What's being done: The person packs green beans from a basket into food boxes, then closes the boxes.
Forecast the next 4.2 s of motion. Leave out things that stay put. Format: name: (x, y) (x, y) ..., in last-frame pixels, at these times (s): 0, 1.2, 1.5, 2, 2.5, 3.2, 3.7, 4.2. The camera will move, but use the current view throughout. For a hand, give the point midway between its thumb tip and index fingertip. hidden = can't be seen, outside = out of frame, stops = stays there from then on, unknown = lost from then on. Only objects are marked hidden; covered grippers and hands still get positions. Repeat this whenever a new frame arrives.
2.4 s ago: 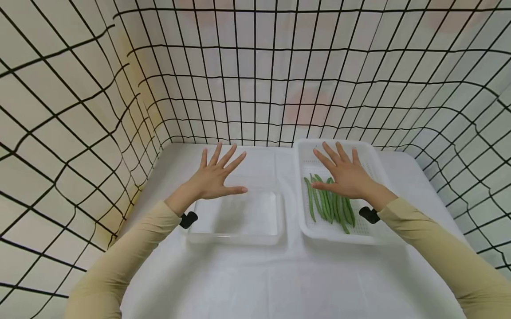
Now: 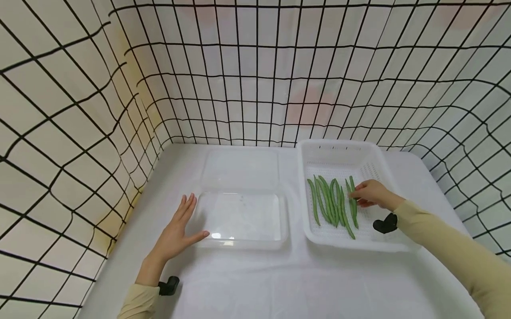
green bean: (354, 196) (225, 208) (217, 217) stops
green bean: (351, 205) (351, 205) (351, 205) (351, 205) (351, 205) (351, 205) (345, 203) (342, 186)
right hand: (353, 194) (226, 205) (224, 208) (256, 186) (323, 171) (350, 195) (343, 199) (344, 183)

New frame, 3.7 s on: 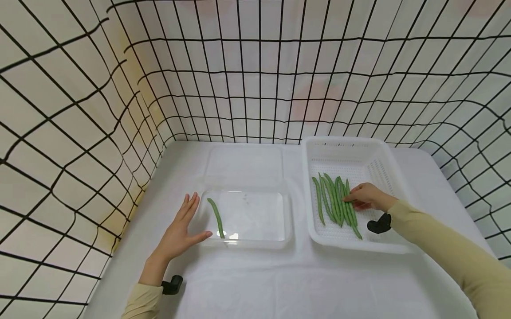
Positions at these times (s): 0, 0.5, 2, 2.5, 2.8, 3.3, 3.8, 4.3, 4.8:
green bean: (350, 204) (348, 185) (230, 215) stops
right hand: (348, 198) (350, 182) (238, 205) (251, 205) (272, 194) (345, 178) (348, 190) (344, 201) (344, 200)

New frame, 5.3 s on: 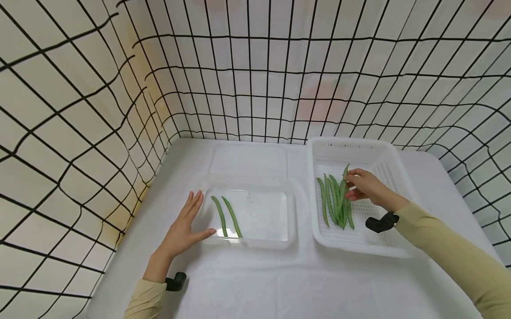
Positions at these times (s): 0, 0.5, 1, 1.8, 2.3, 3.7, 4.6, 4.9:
green bean: (342, 191) (310, 182) (256, 202) (240, 214) stops
green bean: (349, 210) (349, 210) (349, 210) (349, 210) (349, 210) (346, 203) (284, 189) (263, 198)
right hand: (347, 176) (311, 165) (255, 184) (282, 173) (345, 177) (345, 192) (285, 180) (264, 188)

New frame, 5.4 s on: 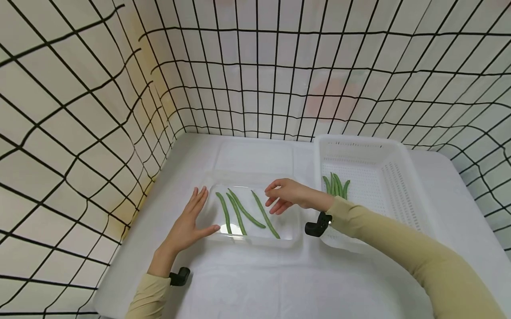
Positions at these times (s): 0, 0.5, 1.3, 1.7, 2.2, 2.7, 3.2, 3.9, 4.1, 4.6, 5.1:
green bean: (346, 204) (346, 204) (346, 204) (340, 200) (340, 195) (342, 181) (309, 187) (270, 206) (270, 212) stops
right hand: (270, 193) (314, 172) (355, 193) (343, 195) (342, 192) (343, 176) (308, 178) (278, 192) (283, 190) (329, 173) (348, 187)

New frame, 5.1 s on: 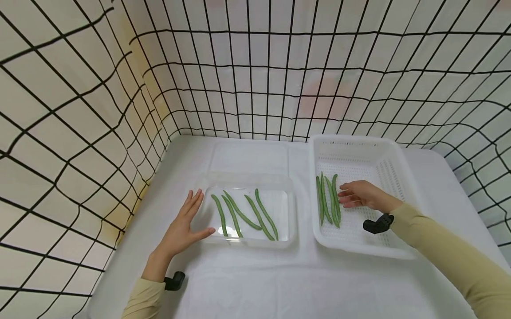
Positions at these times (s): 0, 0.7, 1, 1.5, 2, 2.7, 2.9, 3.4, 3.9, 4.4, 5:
green bean: (336, 198) (329, 199) (334, 192) (332, 181) (295, 190) (272, 216) stops
right hand: (343, 187) (328, 195) (336, 185) (332, 175) (295, 184) (285, 194) (295, 183) (339, 178) (339, 192) (327, 195) (327, 194)

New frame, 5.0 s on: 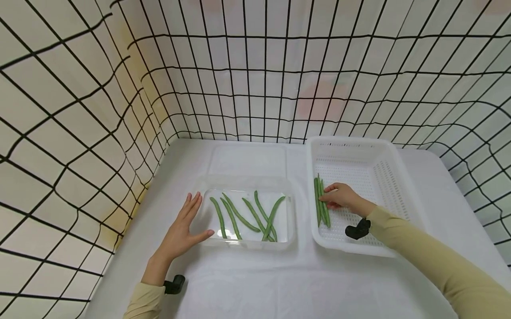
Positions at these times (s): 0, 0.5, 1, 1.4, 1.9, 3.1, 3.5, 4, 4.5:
green bean: (324, 203) (329, 196) (326, 184) (308, 183) (284, 191) (278, 216) stops
green bean: (321, 201) (321, 201) (321, 201) (321, 201) (321, 201) (321, 201) (321, 201) (321, 201) (324, 191)
right hand: (325, 195) (332, 187) (329, 175) (311, 174) (288, 182) (330, 181) (323, 192) (321, 194) (327, 184)

